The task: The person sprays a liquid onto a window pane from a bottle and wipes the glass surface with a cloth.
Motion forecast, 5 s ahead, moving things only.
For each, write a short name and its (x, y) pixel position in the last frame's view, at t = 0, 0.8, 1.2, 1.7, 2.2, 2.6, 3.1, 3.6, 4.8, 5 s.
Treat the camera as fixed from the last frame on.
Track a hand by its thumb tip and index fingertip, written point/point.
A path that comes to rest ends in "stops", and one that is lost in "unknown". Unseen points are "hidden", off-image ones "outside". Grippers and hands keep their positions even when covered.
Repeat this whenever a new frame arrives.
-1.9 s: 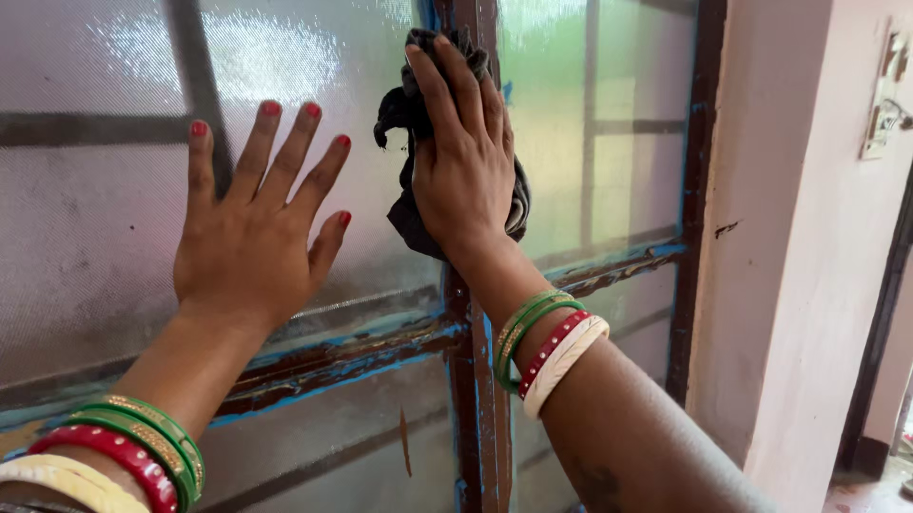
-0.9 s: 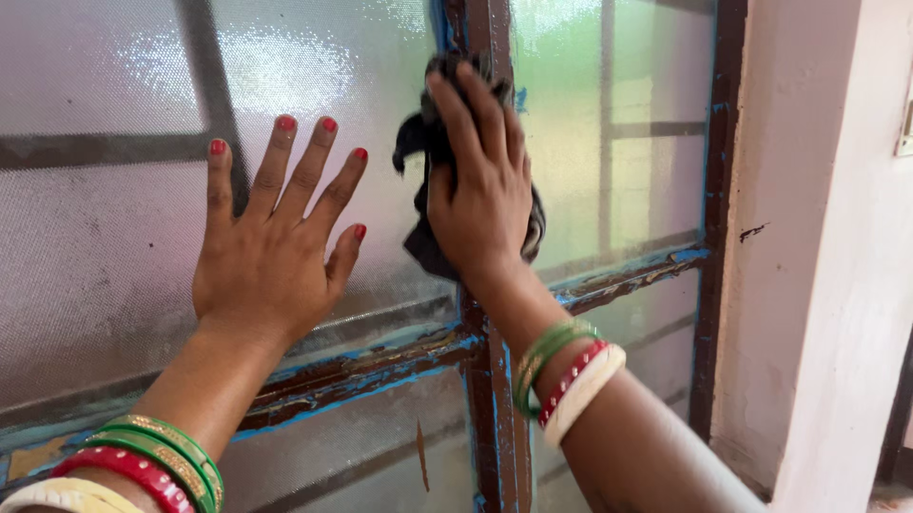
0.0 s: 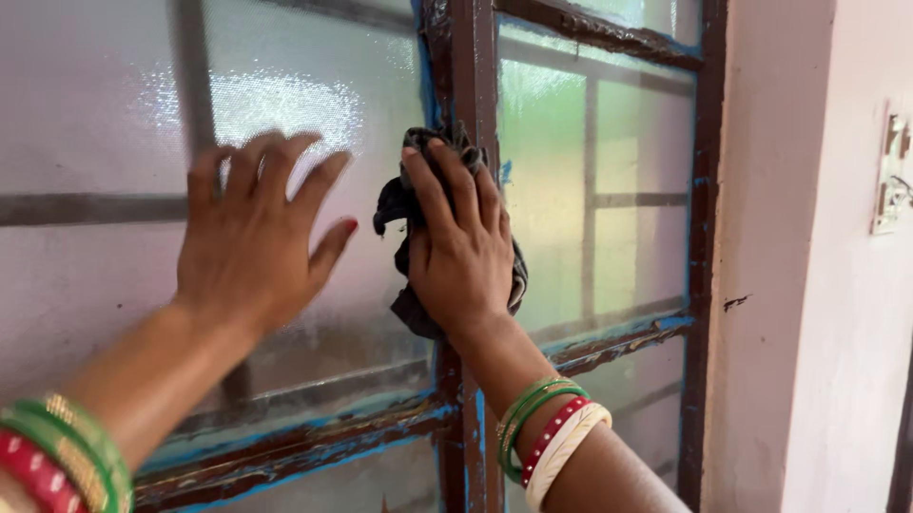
black cloth: (448, 235) (449, 151) (449, 124) (447, 223) (450, 301) (447, 381) (447, 350) (450, 325) (451, 296) (449, 276)
left hand: (348, 227)/(343, 161) (362, 210)/(353, 125) (373, 219)/(375, 139) (375, 227)/(374, 153) (396, 323)/(397, 249) (380, 330)/(406, 261) (386, 331)/(406, 264) (393, 330)/(406, 262) (387, 321)/(394, 254) (386, 322)/(388, 250)
right hand: (426, 220)/(412, 151) (427, 129)/(416, 50) (427, 96)/(416, 15) (427, 200)/(428, 129) (432, 296)/(431, 230) (436, 373)/(443, 308) (435, 343)/(441, 283) (431, 314)/(440, 250) (432, 275)/(439, 210) (426, 259)/(434, 199)

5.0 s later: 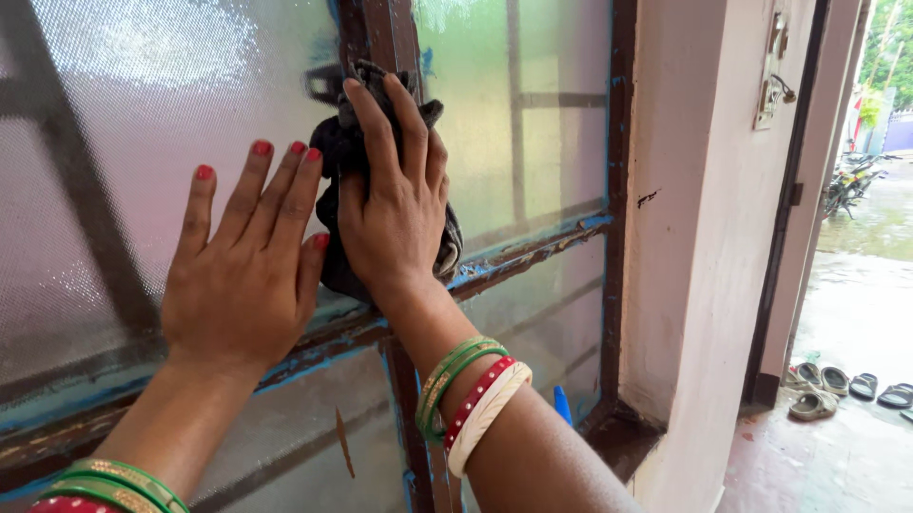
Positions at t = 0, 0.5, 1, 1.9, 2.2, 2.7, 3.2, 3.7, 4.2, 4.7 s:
black cloth: (382, 182) (390, 258) (392, 264) (399, 329) (401, 273) (405, 345) (398, 348) (395, 336) (417, 421) (416, 411)
left hand: (320, 236)/(310, 154) (340, 242)/(315, 154) (335, 239)/(318, 162) (334, 252)/(357, 183) (343, 284)/(348, 215) (353, 282)/(355, 206) (351, 294)/(354, 217) (351, 320)/(362, 265) (353, 392)/(376, 333) (347, 393)/(363, 345)
right hand: (355, 167)/(354, 91) (365, 240)/(371, 173) (369, 252)/(374, 188) (380, 318)/(392, 258) (374, 256)/(391, 187) (390, 329)/(414, 268) (389, 327)/(417, 273) (391, 298)/(432, 250) (415, 392)/(454, 346) (400, 393)/(437, 341)

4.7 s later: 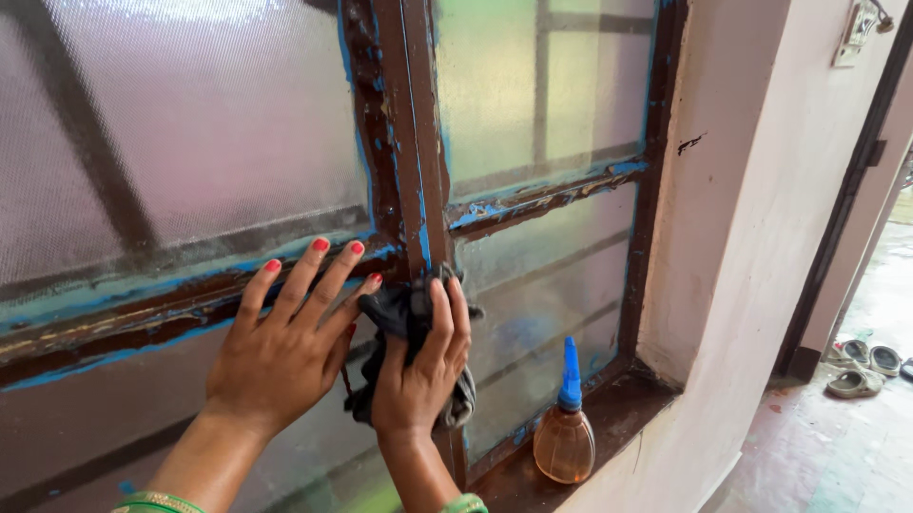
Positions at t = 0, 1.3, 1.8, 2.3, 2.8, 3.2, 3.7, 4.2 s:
black cloth: (414, 346) (408, 309) (416, 381) (421, 395) (414, 364) (414, 383) (402, 247) (316, 235)
left hand: (347, 325)/(365, 280) (339, 317)/(355, 259) (340, 318)/(362, 255) (341, 317)/(363, 255) (342, 320)/(362, 259) (346, 318)/(359, 256) (353, 329)/(353, 262) (129, 305)/(145, 208)
right hand: (399, 328)/(438, 280) (400, 275)/(446, 234) (438, 322)/(477, 299) (438, 347)/(479, 326) (436, 298)/(473, 281) (416, 332)/(462, 302) (372, 223)/(405, 172) (261, 219)/(252, 148)

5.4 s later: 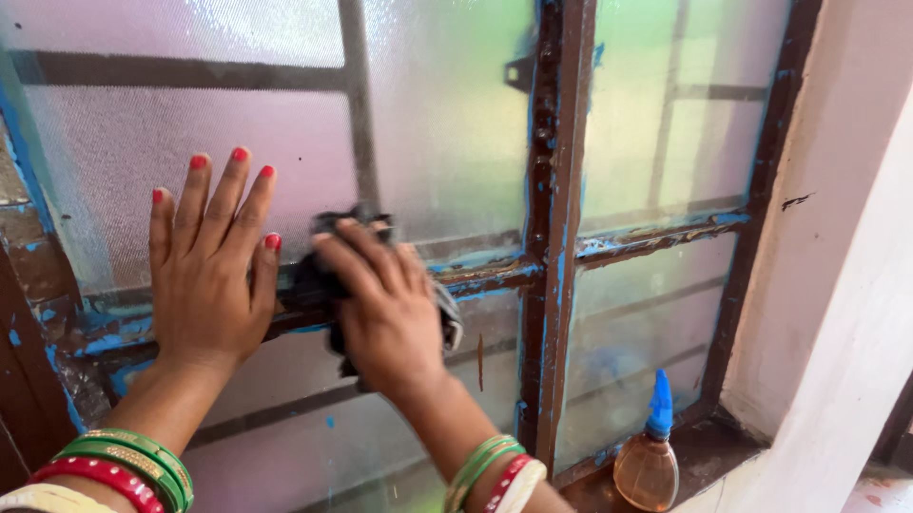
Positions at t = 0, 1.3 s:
black cloth: (374, 296) (510, 275)
left hand: (273, 241)/(267, 173) (199, 246)/(211, 178)
right hand: (350, 298)/(326, 238) (494, 260)/(502, 205)

